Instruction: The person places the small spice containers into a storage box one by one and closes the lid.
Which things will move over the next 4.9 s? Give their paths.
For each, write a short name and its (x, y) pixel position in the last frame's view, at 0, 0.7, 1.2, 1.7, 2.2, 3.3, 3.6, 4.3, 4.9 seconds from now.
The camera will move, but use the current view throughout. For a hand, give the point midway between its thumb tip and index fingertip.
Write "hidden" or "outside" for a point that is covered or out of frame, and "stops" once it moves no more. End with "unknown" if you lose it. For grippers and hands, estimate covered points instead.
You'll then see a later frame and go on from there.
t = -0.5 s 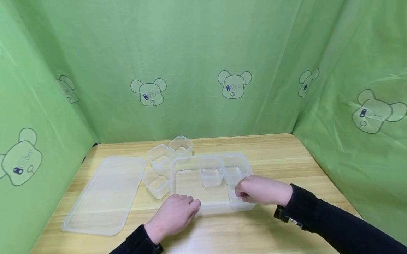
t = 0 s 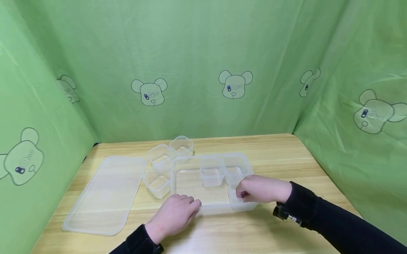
left hand: (206, 209) (206, 209) (206, 209) (206, 208) (206, 208) (206, 208) (207, 208) (194, 191) (177, 182)
right hand: (255, 198) (252, 201) (252, 201) (250, 190) (253, 168) (258, 161) stops

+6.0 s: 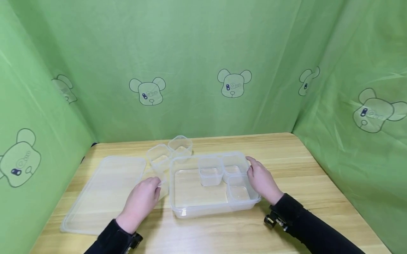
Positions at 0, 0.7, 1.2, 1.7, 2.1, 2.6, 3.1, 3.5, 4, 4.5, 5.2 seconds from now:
small clear plastic container: (155, 182) (152, 162) (173, 161) (182, 169) (184, 172) stops
left hand: (170, 186) (169, 169) (188, 170) (198, 175) (198, 178) (198, 181) (197, 180) (197, 179) (198, 179) (200, 178) (182, 159)

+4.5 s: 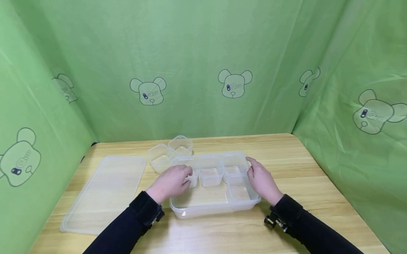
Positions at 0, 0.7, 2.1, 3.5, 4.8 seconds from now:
small clear plastic container: (160, 157) (160, 157) (159, 156) (155, 157) (176, 158)
left hand: (201, 178) (183, 159) (176, 160) (168, 158) (189, 165)

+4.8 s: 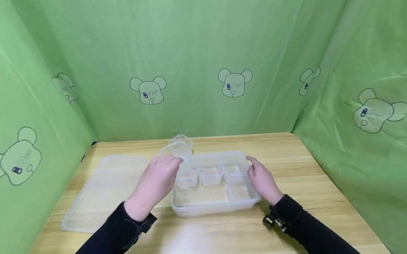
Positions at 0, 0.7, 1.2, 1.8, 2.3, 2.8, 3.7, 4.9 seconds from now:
small clear plastic container: (176, 157) (203, 178) (209, 185) (212, 188) (213, 191) stops
left hand: (189, 164) (212, 180) (221, 187) (223, 192) (224, 195) (226, 198) (226, 200) (213, 181)

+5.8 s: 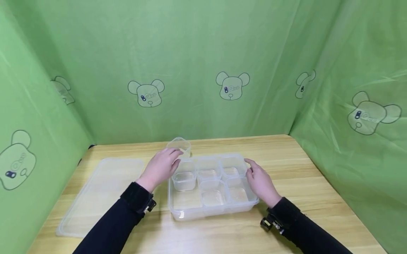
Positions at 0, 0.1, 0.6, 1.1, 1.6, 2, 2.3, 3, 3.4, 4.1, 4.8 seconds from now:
small clear plastic container: (179, 148) (179, 148) (179, 148) (180, 149) (179, 149) (178, 150) (177, 151) (166, 154) (163, 152) (163, 151) (169, 162)
left hand: (192, 156) (191, 155) (189, 150) (188, 150) (185, 154) (185, 157) (185, 158) (180, 153) (175, 152) (175, 153) (182, 167)

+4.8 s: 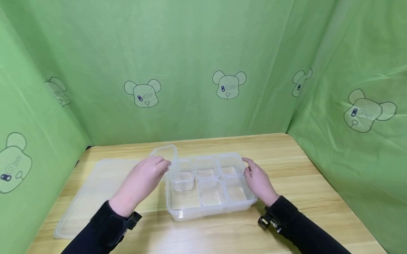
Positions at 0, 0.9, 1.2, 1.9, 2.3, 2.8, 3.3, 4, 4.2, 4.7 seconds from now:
small clear plastic container: (165, 162) (178, 180) (180, 185) (181, 190) (181, 193) (183, 195) stops
left hand: (179, 167) (193, 186) (196, 190) (197, 194) (197, 197) (200, 199) (201, 202) (202, 203) stops

